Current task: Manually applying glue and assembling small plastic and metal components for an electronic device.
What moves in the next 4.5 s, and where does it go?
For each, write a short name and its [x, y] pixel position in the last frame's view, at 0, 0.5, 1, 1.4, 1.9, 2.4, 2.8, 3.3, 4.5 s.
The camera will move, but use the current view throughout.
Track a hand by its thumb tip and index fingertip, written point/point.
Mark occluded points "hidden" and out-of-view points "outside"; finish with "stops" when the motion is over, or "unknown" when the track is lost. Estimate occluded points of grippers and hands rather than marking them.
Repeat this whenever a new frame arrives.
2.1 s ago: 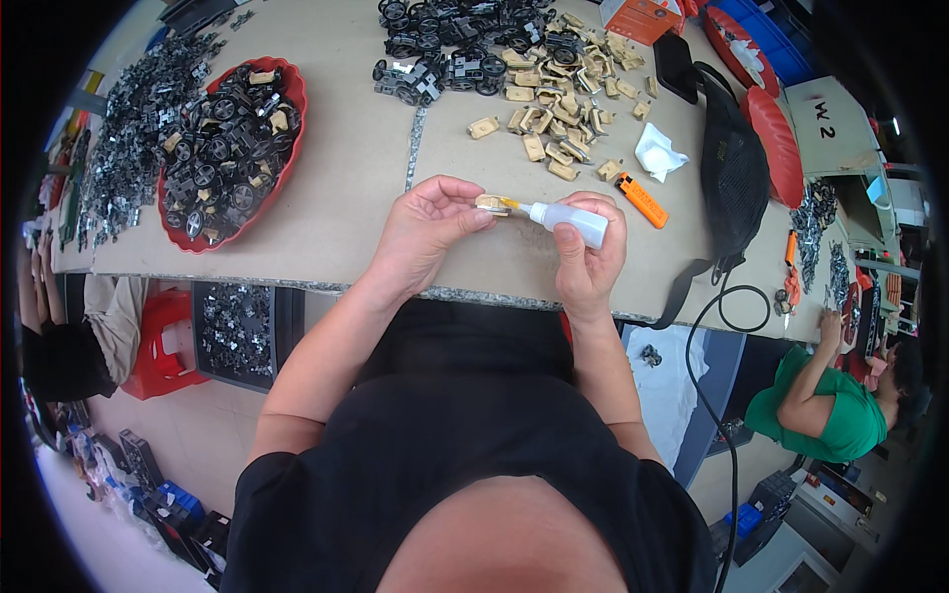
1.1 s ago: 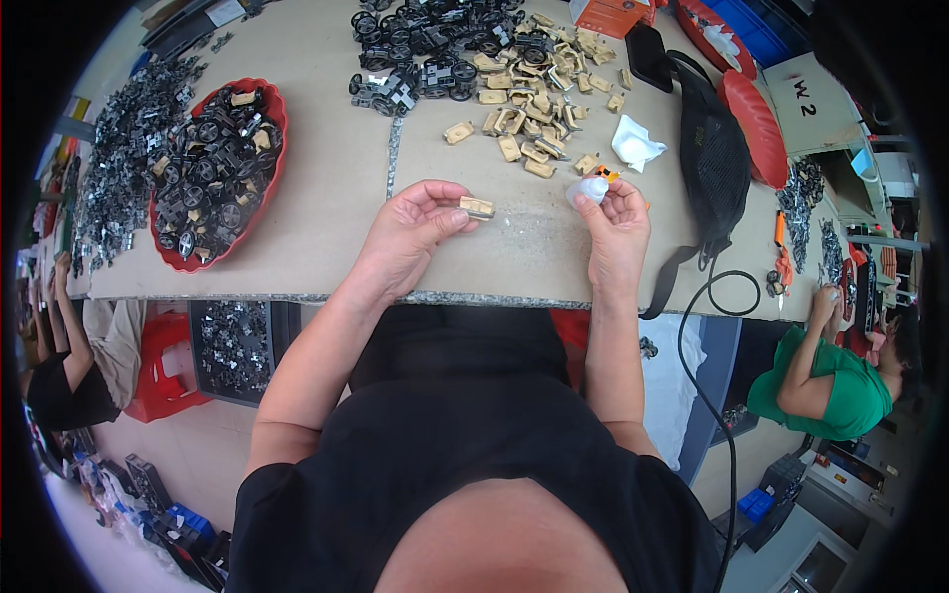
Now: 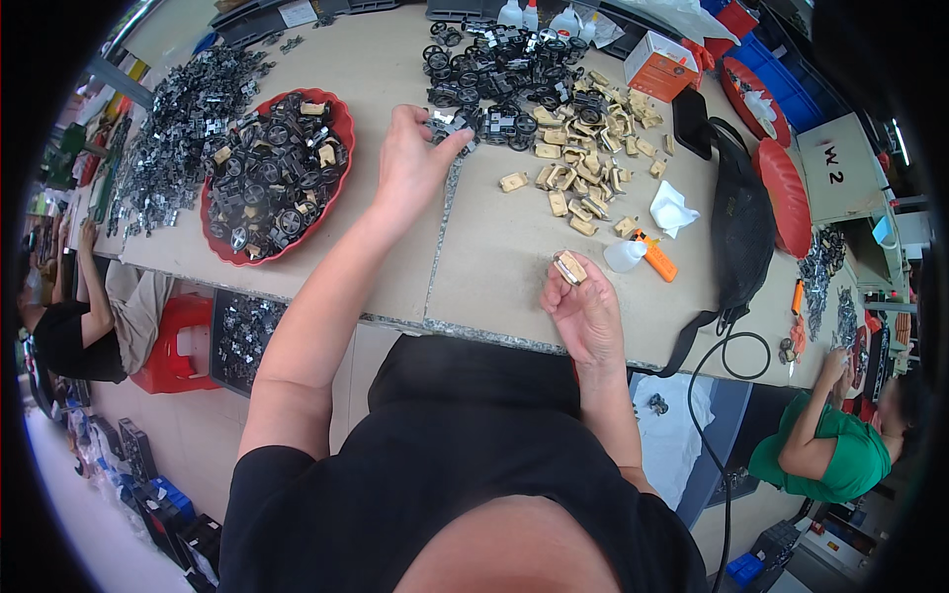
small beige plastic part: [571, 268] [563, 269] [549, 266] [522, 269] [517, 271] [516, 271] [509, 271] [499, 273] [498, 291]
black and silver wheeled chassis: [448, 127] [439, 147] [443, 197] [502, 267] [505, 271] [508, 271] [505, 271] [504, 282] [499, 295]
left hand: [464, 136]/[434, 123] [443, 163]/[435, 137] [441, 211]/[450, 172] [484, 278]/[502, 239] [489, 282]/[508, 245] [491, 284]/[508, 247] [486, 283]/[501, 247] [486, 292]/[491, 259] [485, 309]/[490, 287]
right hand: [591, 285]/[559, 256] [584, 282]/[554, 258] [555, 281]/[548, 249] [527, 286]/[527, 252] [527, 290]/[522, 250] [526, 281]/[522, 252] [520, 287]/[512, 269] [497, 305]/[505, 275] [506, 314]/[510, 291]

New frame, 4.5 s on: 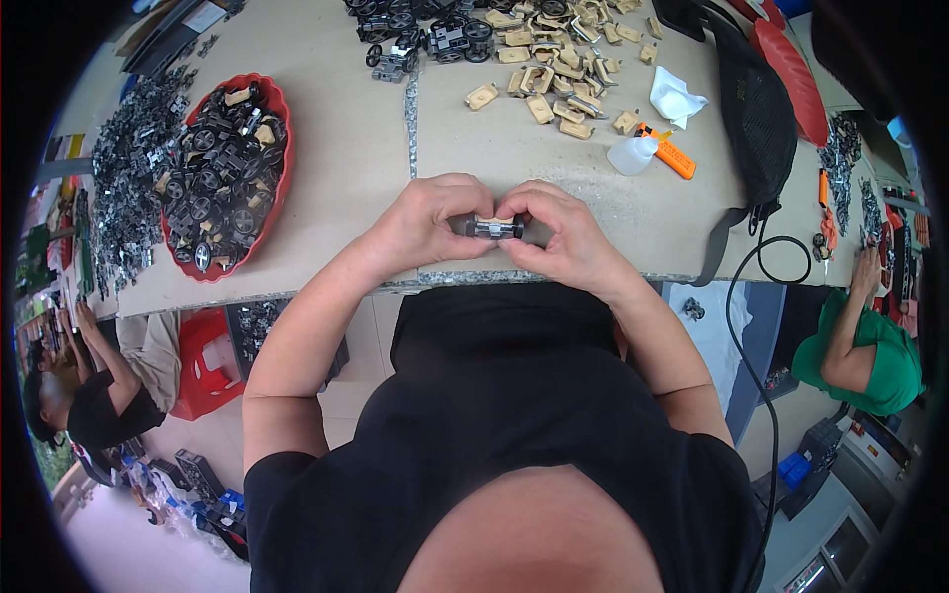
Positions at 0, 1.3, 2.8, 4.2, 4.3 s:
small beige plastic part: [494, 222] [500, 189] [488, 208] hidden hidden
black and silver wheeled chassis: [494, 228] [503, 204] [494, 206] [216, 129] [172, 141]
left hand: [485, 245]/[483, 220] [482, 227]/[489, 209] [479, 199]/[483, 182] [231, 140]/[209, 136] [170, 140]/[159, 145]
right hand: [508, 247]/[508, 219] [514, 198]/[504, 165] [507, 227]/[494, 176] [518, 226]/[509, 175] [514, 225]/[502, 179]

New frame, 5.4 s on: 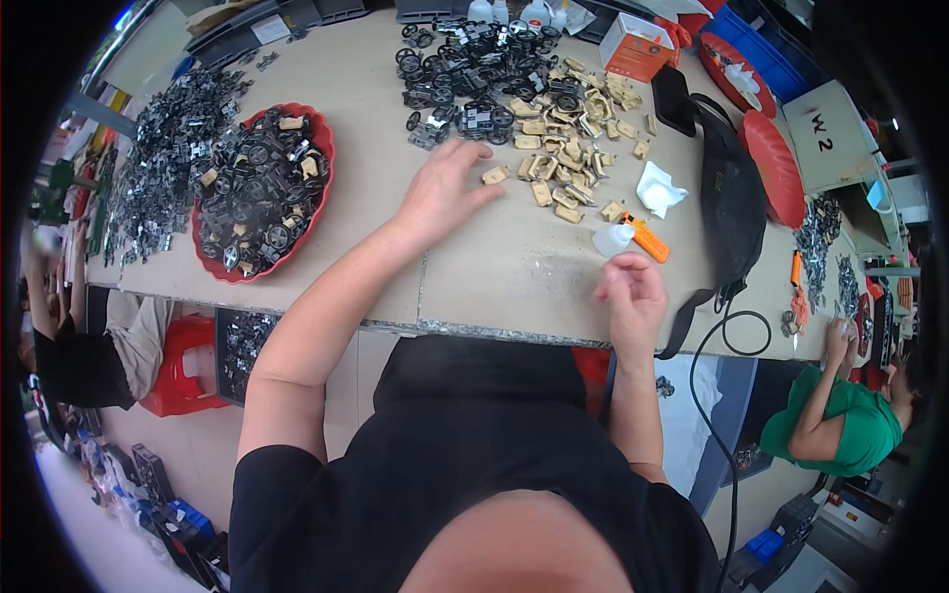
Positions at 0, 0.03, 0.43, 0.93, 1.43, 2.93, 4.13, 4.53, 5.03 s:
white glue bottle with yellow nozzle: [612, 239] [612, 239] [619, 234] [615, 228] [602, 226] [568, 257] [614, 234] stops
small beige plastic part: [494, 175] [494, 175] [534, 165] [499, 198] [504, 237] [500, 238] [536, 250] [558, 262] [564, 251]
left hand: [485, 179]/[480, 151] [494, 187]/[490, 156] [490, 182]/[511, 160] [474, 189]/[486, 185] [500, 245]/[508, 223] [494, 248]/[501, 223] [520, 254]/[535, 232] [539, 263]/[561, 247] [438, 130]/[393, 102]
right hand: [602, 276]/[609, 261] [612, 274]/[623, 259] [598, 243]/[629, 219] [605, 238]/[609, 209] [622, 234]/[611, 213] [550, 262]/[570, 243] [625, 249]/[652, 232] [583, 271]/[545, 240] [596, 259]/[546, 243]

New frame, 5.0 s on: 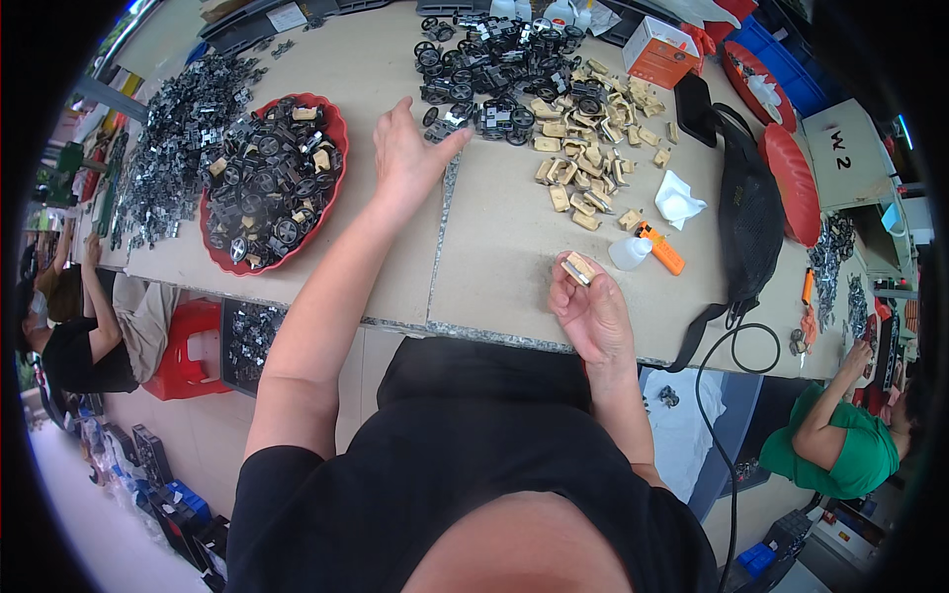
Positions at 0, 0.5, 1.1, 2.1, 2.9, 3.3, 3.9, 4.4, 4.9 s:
small beige plastic part: [578, 268] [569, 259] [556, 242] [541, 246] [524, 270] [522, 268] stops
black and silver wheeled chassis: [446, 123] [494, 224] [511, 260] [514, 280] [511, 274] stops
left hand: [453, 133]/[407, 103] [489, 247]/[478, 200] [495, 271]/[492, 255] [507, 297]/[503, 259] [499, 286]/[506, 249] [501, 283]/[505, 247] [497, 287]/[498, 258] [499, 286]/[500, 255] [498, 282]/[502, 251]
right hand: [610, 275]/[560, 256] [598, 260]/[554, 251] [583, 239]/[547, 241] [564, 249]/[537, 238] [539, 276]/[524, 247] [535, 273]/[529, 263] [525, 281]/[514, 264] stops

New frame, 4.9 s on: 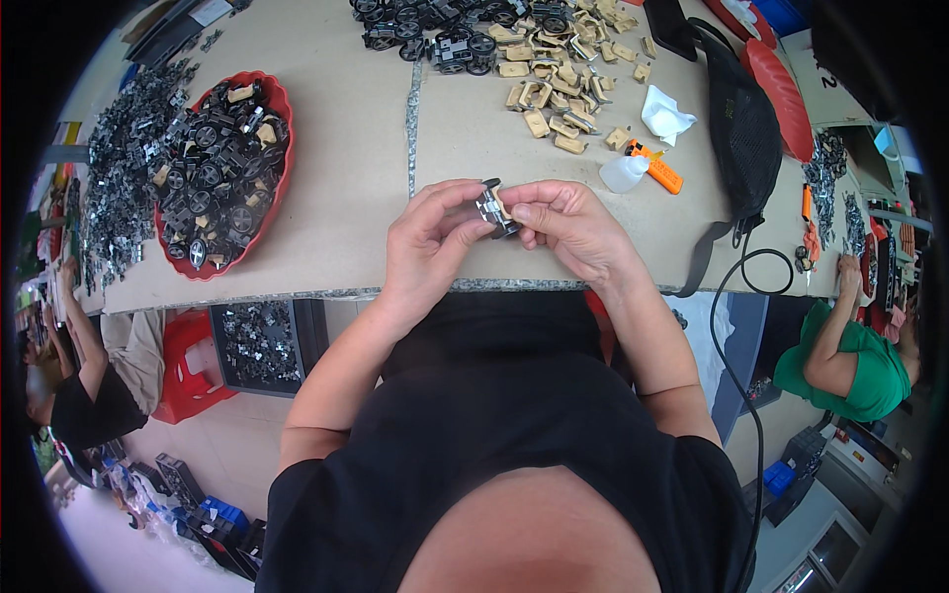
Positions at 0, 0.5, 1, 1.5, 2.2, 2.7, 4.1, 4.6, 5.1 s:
small beige plastic part: [501, 206] [498, 214] [492, 224] [489, 228] [484, 233] [488, 237] [493, 225] [493, 225] [482, 216]
black and silver wheeled chassis: [494, 209] [492, 223] [488, 232] [486, 234] [480, 240] [487, 244] [493, 219] [493, 217] [483, 227]
left hand: [484, 223]/[482, 189] [484, 235]/[483, 195] [479, 252]/[475, 213] [488, 252]/[479, 225] [476, 251]/[471, 227] [477, 258]/[476, 237] [484, 220]/[485, 198] [490, 224]/[486, 198] [471, 210]/[487, 200]
right hand: [516, 210]/[497, 199] [505, 250]/[492, 210] [504, 259]/[499, 226] [498, 262]/[498, 229] [496, 261]/[494, 231] [502, 260]/[497, 235] [500, 220]/[486, 190] [497, 227]/[488, 187] [504, 246]/[490, 218]

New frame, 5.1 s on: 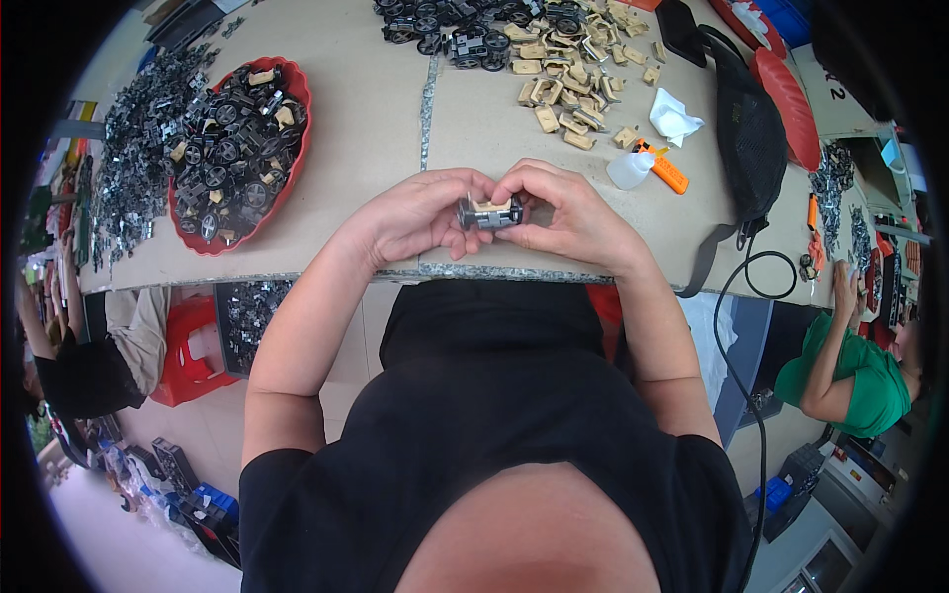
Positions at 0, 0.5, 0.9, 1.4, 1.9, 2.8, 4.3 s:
white glue bottle with yellow nozzle: [629, 169] [629, 169] [629, 169] [629, 169] [629, 169] [637, 169] [604, 177]
black and silver wheeled chassis: [491, 215] [474, 194] [459, 177] hidden hidden hidden hidden
small beige plastic part: hidden hidden hidden hidden hidden [507, 135] [513, 178]
left hand: [480, 198]/[497, 190] [480, 229]/[479, 204] [446, 196]/[442, 168] [192, 132]/[154, 132] [467, 69]/[473, 22] [494, 131]/[496, 137] [510, 190]/[514, 162]
right hand: [511, 235]/[498, 206] [507, 233]/[501, 208] [510, 220]/[504, 173] [516, 214]/[504, 178] [667, 194]/[683, 183] [626, 178]/[638, 153] [612, 171]/[604, 156]

